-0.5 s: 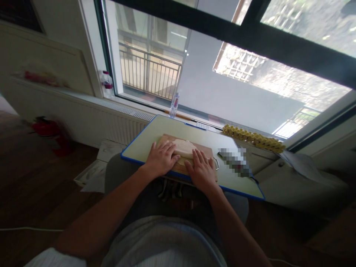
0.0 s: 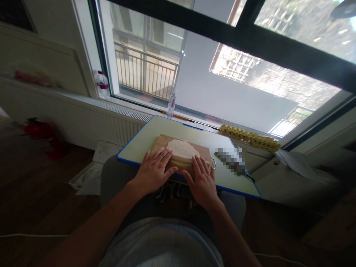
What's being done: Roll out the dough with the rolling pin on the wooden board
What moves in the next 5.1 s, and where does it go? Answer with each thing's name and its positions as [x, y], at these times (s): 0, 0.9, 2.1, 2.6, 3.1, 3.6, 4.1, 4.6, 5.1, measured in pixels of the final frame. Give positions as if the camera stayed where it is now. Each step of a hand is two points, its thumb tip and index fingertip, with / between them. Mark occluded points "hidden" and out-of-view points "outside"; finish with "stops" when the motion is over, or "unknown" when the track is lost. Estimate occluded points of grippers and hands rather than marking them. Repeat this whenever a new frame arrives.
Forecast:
wooden rolling pin: [181, 159] [182, 161] [186, 152] [184, 158] [186, 146] [184, 158] [186, 146] [185, 160] [185, 152]
left hand: [175, 167]/[172, 152] [175, 170]/[173, 154] [181, 150]/[177, 142] [178, 165]/[175, 151] [184, 139]/[180, 135] [179, 166]/[176, 153] [184, 139]/[181, 137] [181, 174]/[178, 157] [183, 154]/[177, 145]
right hand: [184, 171]/[192, 158] [185, 177]/[194, 162] [191, 155]/[197, 148] [189, 171]/[196, 157] [188, 141]/[195, 139] [188, 170]/[197, 157] [188, 139]/[192, 140] [189, 176]/[197, 161] [187, 157]/[195, 148]

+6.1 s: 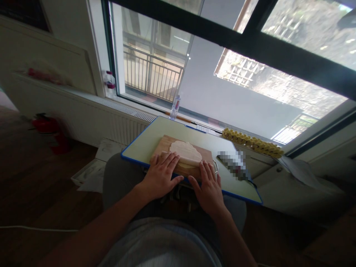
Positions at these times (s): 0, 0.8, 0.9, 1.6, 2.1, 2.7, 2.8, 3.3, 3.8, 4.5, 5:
wooden rolling pin: [187, 162] [187, 160] [187, 158] [187, 158] [188, 161] [188, 156] [188, 160] [188, 150] [187, 155] stops
left hand: [183, 175]/[180, 157] [185, 171]/[180, 153] [185, 166]/[180, 150] [186, 166]/[180, 149] [183, 174]/[179, 157] [184, 159]/[180, 147] [182, 168]/[178, 153] [186, 150]/[181, 142] [184, 158]/[180, 147] [182, 162]/[179, 149] [183, 157]/[180, 146]
right hand: [191, 176]/[200, 163] [191, 169]/[200, 158] [191, 164]/[200, 154] [190, 164]/[200, 154] [190, 175]/[200, 161] [190, 163]/[200, 153] [190, 173]/[201, 160] [192, 153]/[199, 147] [190, 162]/[197, 152] [187, 166]/[196, 155] [187, 168]/[196, 156]

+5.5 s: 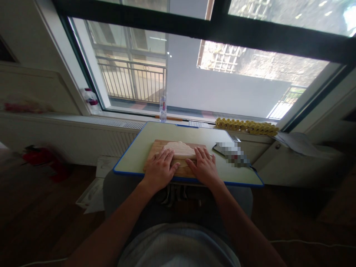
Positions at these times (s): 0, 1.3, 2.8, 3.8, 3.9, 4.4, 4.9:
left hand: [178, 163]/[174, 151] [180, 154]/[177, 146] [179, 164]/[177, 152] [180, 168]/[177, 154] [181, 164]/[177, 151] [180, 171]/[178, 156] [181, 155]/[177, 146]
right hand: [187, 159]/[195, 148] [186, 158]/[193, 147] [188, 166]/[195, 153] [186, 170]/[195, 156] [185, 166]/[194, 152] [188, 172]/[195, 157] [187, 156]/[192, 147]

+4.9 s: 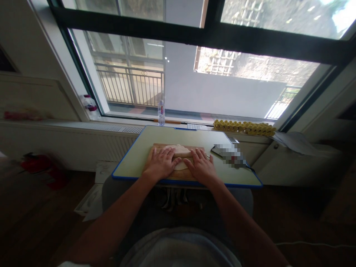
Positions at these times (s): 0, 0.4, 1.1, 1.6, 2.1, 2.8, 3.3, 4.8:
left hand: [180, 158]/[176, 149] [181, 167]/[178, 155] [181, 170]/[178, 157] [179, 168]/[178, 156] [180, 163]/[177, 153] [181, 160]/[177, 151] [181, 161]/[177, 151] [181, 169]/[176, 156]
right hand: [185, 159]/[191, 150] [186, 171]/[193, 158] [186, 172]/[193, 158] [188, 171]/[193, 158] [185, 164]/[191, 152] [187, 159]/[190, 151] [189, 161]/[190, 152] [188, 170]/[194, 157]

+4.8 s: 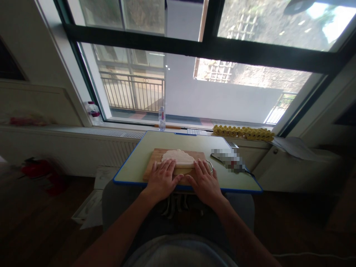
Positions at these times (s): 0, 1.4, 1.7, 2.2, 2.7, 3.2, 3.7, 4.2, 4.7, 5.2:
left hand: [181, 174]/[176, 161] [181, 172]/[176, 160] [181, 163]/[176, 154] [181, 172]/[177, 160] [181, 164]/[177, 154] [180, 172]/[176, 160] [180, 169]/[175, 157] [180, 163]/[175, 154] [181, 167]/[176, 156] [181, 169]/[176, 156]
right hand: [188, 175]/[194, 162] [189, 181]/[193, 166] [186, 165]/[190, 156] [185, 181]/[190, 166] [186, 166]/[190, 156] [188, 172]/[192, 160] [186, 177]/[191, 163] [185, 168]/[190, 157] [185, 175]/[190, 161] [185, 174]/[190, 161]

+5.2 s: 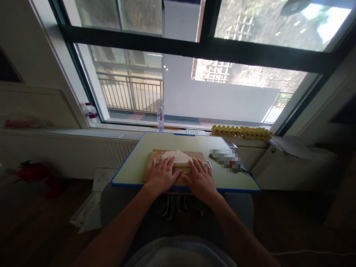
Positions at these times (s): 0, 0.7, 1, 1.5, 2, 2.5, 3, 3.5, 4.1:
left hand: [180, 170]/[175, 157] [182, 166]/[176, 153] [181, 179]/[175, 163] [180, 162]/[175, 153] [179, 179]/[174, 163] [179, 172]/[174, 158] [179, 171]/[174, 158] [179, 182]/[174, 165] [177, 172]/[173, 159]
right hand: [184, 175]/[189, 161] [182, 167]/[186, 156] [186, 181]/[191, 165] [183, 164]/[189, 154] [186, 182]/[193, 165] [184, 174]/[192, 160] [185, 174]/[192, 160] [187, 184]/[194, 166] [186, 174]/[193, 160]

